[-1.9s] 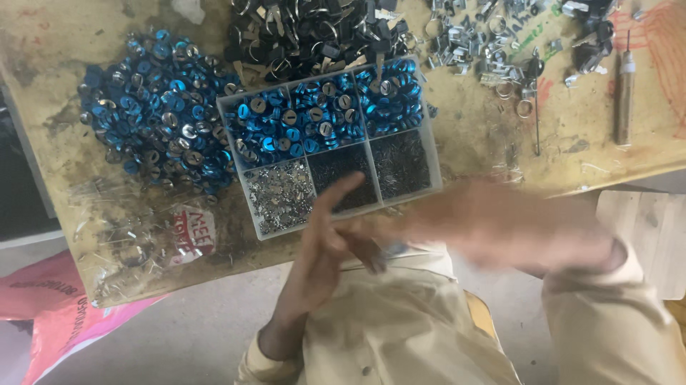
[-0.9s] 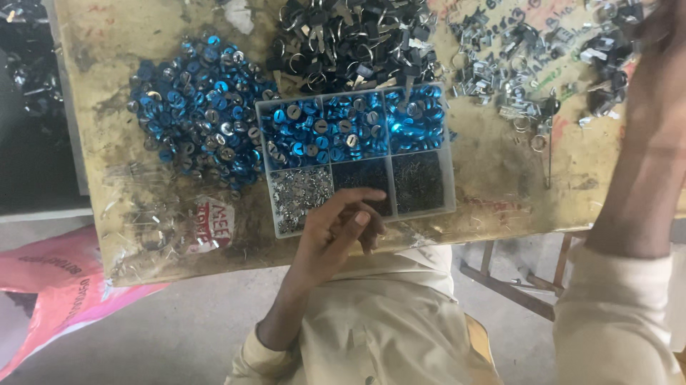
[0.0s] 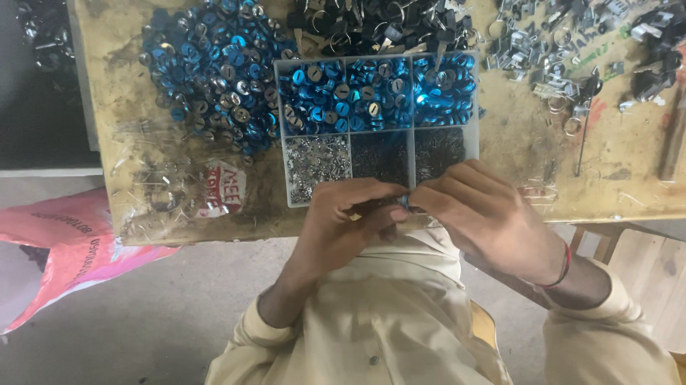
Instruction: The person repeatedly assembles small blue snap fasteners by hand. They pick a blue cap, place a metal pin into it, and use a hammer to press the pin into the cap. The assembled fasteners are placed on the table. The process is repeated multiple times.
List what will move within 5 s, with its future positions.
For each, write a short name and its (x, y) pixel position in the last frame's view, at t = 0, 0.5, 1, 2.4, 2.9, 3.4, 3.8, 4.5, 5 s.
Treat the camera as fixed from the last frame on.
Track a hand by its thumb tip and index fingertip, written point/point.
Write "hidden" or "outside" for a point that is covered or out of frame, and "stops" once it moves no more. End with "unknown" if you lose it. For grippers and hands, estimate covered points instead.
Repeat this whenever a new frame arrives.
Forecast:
small metal lock cylinder: (394, 203) (394, 202) (392, 213) (359, 186) hidden hidden hidden (295, 172) (362, 199)
black-headed key: (420, 206) (422, 206) (419, 219) hidden hidden hidden hidden (329, 167) (439, 220)
blue metal cap: (405, 200) (403, 201) (405, 212) (359, 179) (304, 159) (292, 151) (292, 140) hidden hidden
left hand: (402, 213)/(408, 196) (390, 205)/(405, 197) (399, 220)/(407, 201) (357, 184)/(362, 166) (304, 169)/(312, 153) (292, 161)/(299, 148) (291, 151)/(298, 137) (283, 179)/(309, 160) (359, 199)/(369, 191)
right hand: (441, 216)/(420, 195) (432, 211)/(424, 187) (431, 230)/(417, 206) (394, 175)/(376, 174) (333, 177)/(314, 151) (318, 167)/(304, 142) (314, 157)/(298, 132) (314, 166)/(295, 141) (429, 198)/(423, 190)

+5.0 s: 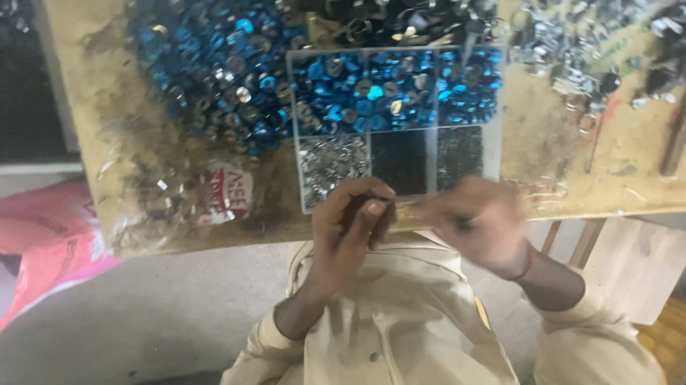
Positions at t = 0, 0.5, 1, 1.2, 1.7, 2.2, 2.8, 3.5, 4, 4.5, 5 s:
small metal lock cylinder: (377, 200) (388, 194) (395, 204) (397, 208) (404, 218) (406, 216) (406, 216) (416, 243) hidden hidden hidden
black-headed key: (461, 222) (512, 104) (543, 103) (543, 103) (543, 103) (540, 106) hidden hidden hidden hidden hidden
blue metal cap: hidden hidden (454, 177) (425, 208) (411, 220) (411, 217) (415, 216) (423, 243) hidden hidden hidden
left hand: (375, 200)/(385, 191) (384, 194)/(392, 185) (395, 204)/(404, 200) (403, 215)/(409, 210) (405, 221)/(401, 195) (402, 214)/(410, 206) (402, 217)/(408, 205) (404, 239)/(399, 186) (364, 196)/(375, 157) (400, 209)/(410, 164) (416, 215)/(419, 191)
right hand: (445, 197)/(441, 189) (486, 99)/(494, 82) (465, 178)/(451, 170) (438, 209)/(427, 200) (424, 221)/(435, 196) (537, 118)/(538, 107) (476, 221)/(455, 193) (448, 267)/(404, 240) unknown

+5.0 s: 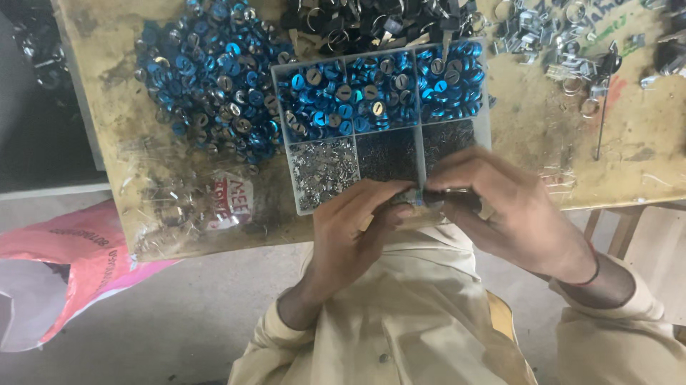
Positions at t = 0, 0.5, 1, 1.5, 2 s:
blue-capped lock cylinder: (409, 198) (405, 206) (400, 214) (376, 229) (392, 241)
black-headed key: (439, 197) (427, 208) (425, 218) (521, 191) hidden
left hand: (405, 210)/(404, 185) (408, 224)/(412, 189) (411, 228)/(414, 193) (372, 233)/(383, 216) (385, 243)/(395, 229)
right hand: (442, 207)/(440, 179) (434, 219)/(429, 198) (440, 230)/(422, 204) (520, 201)/(498, 182) (431, 247)/(406, 223)

